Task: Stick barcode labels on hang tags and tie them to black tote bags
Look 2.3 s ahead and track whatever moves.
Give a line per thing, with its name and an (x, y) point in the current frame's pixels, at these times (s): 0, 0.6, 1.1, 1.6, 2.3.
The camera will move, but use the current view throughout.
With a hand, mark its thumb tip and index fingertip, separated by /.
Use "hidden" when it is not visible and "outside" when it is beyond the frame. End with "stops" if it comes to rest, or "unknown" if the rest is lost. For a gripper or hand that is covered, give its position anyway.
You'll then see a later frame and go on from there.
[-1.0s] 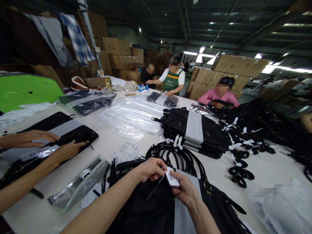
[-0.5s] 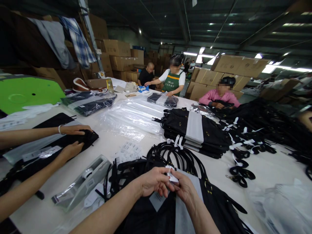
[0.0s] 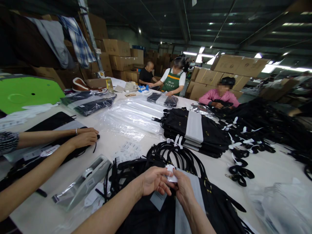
small shiny white tag packet: (171, 174) (169, 172) (169, 169) (168, 170) (149, 186)
grey rectangular hang tag: (159, 198) (163, 201) (168, 207) (168, 207) (168, 203)
left hand: (171, 172)/(173, 178) (166, 162)/(171, 174) (168, 162)/(173, 181) (165, 158)/(173, 178) (149, 188)/(148, 191)
right hand: (172, 168)/(172, 173) (166, 185)/(168, 181) (168, 173)/(170, 178) (168, 177)/(169, 184) (175, 185)/(174, 184)

